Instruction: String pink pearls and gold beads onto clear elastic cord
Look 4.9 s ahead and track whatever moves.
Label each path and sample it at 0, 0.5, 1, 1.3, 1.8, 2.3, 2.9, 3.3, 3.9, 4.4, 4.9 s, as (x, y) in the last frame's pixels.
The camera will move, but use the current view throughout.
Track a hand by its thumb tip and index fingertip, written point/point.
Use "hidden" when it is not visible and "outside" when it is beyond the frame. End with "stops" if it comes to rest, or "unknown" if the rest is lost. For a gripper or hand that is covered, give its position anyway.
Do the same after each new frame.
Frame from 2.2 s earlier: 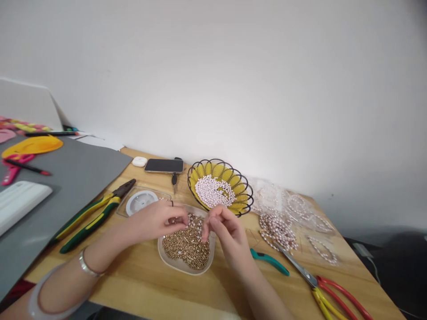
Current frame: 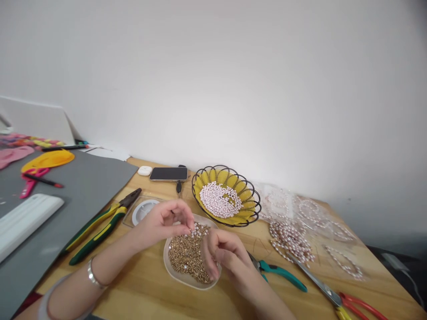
clear elastic cord: (213, 248) (213, 249) (213, 249) (213, 247) (213, 247) (212, 248) (213, 236) (214, 233) (212, 248) stops
left hand: (191, 231)/(190, 224) (189, 230)/(190, 224) (190, 233)/(189, 225) (190, 233)/(189, 226) (190, 232)/(190, 226) (190, 235)/(191, 228) (190, 218)/(193, 219) (192, 231)/(198, 236) (193, 225)/(202, 222) (191, 235)/(191, 229) (192, 237)/(193, 232)
right hand: (211, 249)/(222, 265) (209, 247)/(222, 266) (208, 248)/(221, 265) (209, 249)/(220, 266) (209, 248)/(219, 265) (208, 246)/(218, 265) (217, 237)/(218, 254) (215, 232)/(217, 249) (208, 247)/(218, 262) stops

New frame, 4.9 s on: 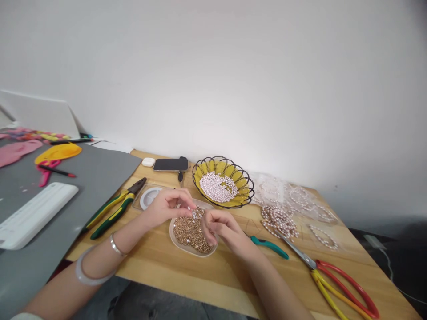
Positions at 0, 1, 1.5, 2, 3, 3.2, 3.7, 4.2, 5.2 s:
clear elastic cord: (209, 223) (209, 222) (212, 222) (212, 221) (212, 221) (212, 221) (212, 220) (212, 220) (203, 213)
pink pearl: (189, 208) (189, 208) (189, 209) (190, 209) (191, 209) (191, 209) (191, 209) (191, 209) (197, 203)
left hand: (194, 215)/(194, 211) (194, 215)/(193, 211) (194, 216)/(194, 211) (194, 216)/(195, 211) (195, 215)/(195, 212) (195, 216)/(195, 212) (194, 215)/(195, 211) (195, 214)/(194, 212) (187, 197)/(198, 189)

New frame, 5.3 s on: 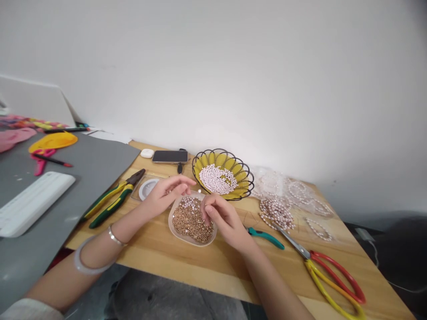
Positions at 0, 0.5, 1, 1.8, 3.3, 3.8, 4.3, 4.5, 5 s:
clear elastic cord: (204, 203) (215, 203) (220, 196) (214, 197) (211, 208) (207, 213) (206, 220) stops
pink pearl: (199, 191) (216, 201) (220, 194) (215, 194) (211, 206) (207, 210) (205, 219) stops
left hand: (187, 185)/(195, 186) (194, 211)/(195, 213) (191, 221)/(188, 221) (192, 227)/(190, 228) (197, 223)/(197, 226) (191, 200)/(190, 201) stops
right hand: (207, 206)/(207, 217) (217, 205)/(215, 212) (222, 196)/(219, 204) (215, 197)/(215, 206) (210, 207)/(213, 219) (208, 212)/(210, 222) (204, 221)/(211, 229) stops

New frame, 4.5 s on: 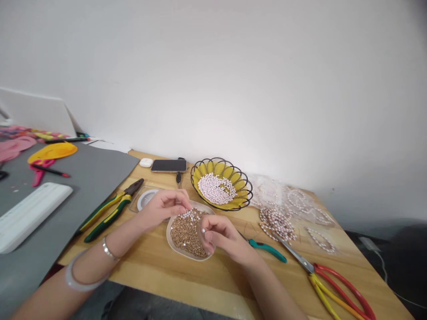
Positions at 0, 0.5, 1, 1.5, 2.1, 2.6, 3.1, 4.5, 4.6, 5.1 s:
clear elastic cord: (204, 232) (203, 232) (204, 232) (204, 232) (203, 231) (197, 229) (195, 224) (208, 223) (209, 225) (207, 227)
pink pearl: (204, 230) (202, 230) (203, 230) (203, 230) (203, 229) (197, 227) (194, 223) (208, 221) (208, 223) (206, 226)
right hand: (203, 233)/(210, 240) (202, 232)/(209, 240) (202, 234)/(208, 240) (202, 233)/(209, 241) (202, 233)/(209, 241) (195, 233)/(201, 236) (193, 228)/(197, 231) (207, 223)/(212, 233) (207, 225)/(213, 235) (205, 228)/(211, 236)

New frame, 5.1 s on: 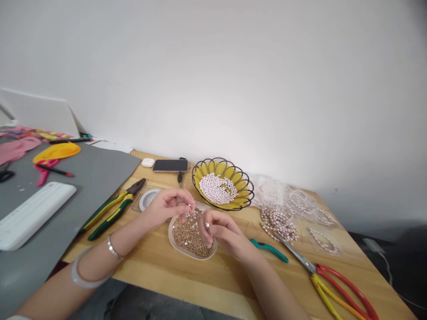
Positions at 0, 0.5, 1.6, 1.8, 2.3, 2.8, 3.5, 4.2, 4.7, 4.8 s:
clear elastic cord: (208, 227) (207, 226) (203, 225) (201, 221) (210, 210) (209, 210) (210, 231) (206, 231) stops
pink pearl: (207, 225) (207, 224) (202, 223) (201, 219) (210, 209) (209, 209) (210, 231) (206, 231) stops
pink pearl: (189, 205) (191, 207) (192, 208) (199, 214) (210, 204) (209, 205) (206, 227) (203, 227) stops
left hand: (192, 209)/(191, 208) (192, 209)/(196, 208) (191, 212)/(199, 199) (189, 207)/(199, 186) (195, 236)/(196, 238) (198, 244)/(197, 247) (187, 207)/(189, 211) (192, 213)/(191, 214) stops
right hand: (206, 228)/(212, 235) (206, 227)/(212, 235) (202, 226)/(207, 234) (201, 221)/(204, 230) (211, 212)/(210, 221) (210, 212)/(210, 221) (210, 233)/(214, 239) (204, 233)/(211, 239) stops

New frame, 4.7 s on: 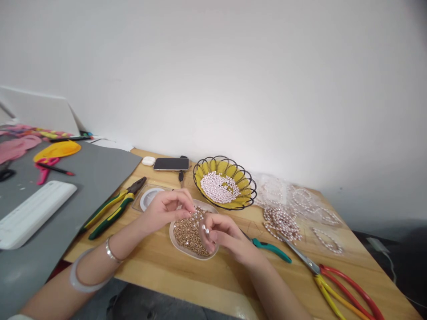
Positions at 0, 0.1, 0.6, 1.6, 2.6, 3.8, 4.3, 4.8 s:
clear elastic cord: (207, 230) (208, 230) (208, 229) (211, 213) (224, 201) (215, 215) (205, 220) (205, 221)
pink pearl: (207, 231) (208, 230) (208, 230) (211, 213) (224, 200) (215, 214) (204, 219) (205, 221)
pink pearl: (204, 227) (204, 227) (204, 226) (211, 209) (224, 196) (213, 209) (202, 215) (203, 217)
left hand: (192, 215)/(192, 214) (192, 215)/(193, 214) (192, 221)/(196, 214) (194, 236)/(186, 234) (190, 205)/(205, 204) (195, 208)/(197, 207) (191, 202)/(194, 202) (190, 201)/(192, 201)
right hand: (207, 233)/(213, 240) (207, 233)/(213, 239) (208, 232)/(213, 239) (213, 216)/(212, 225) (224, 203)/(223, 211) (216, 215)/(217, 225) (204, 220)/(210, 230) (204, 221)/(211, 232)

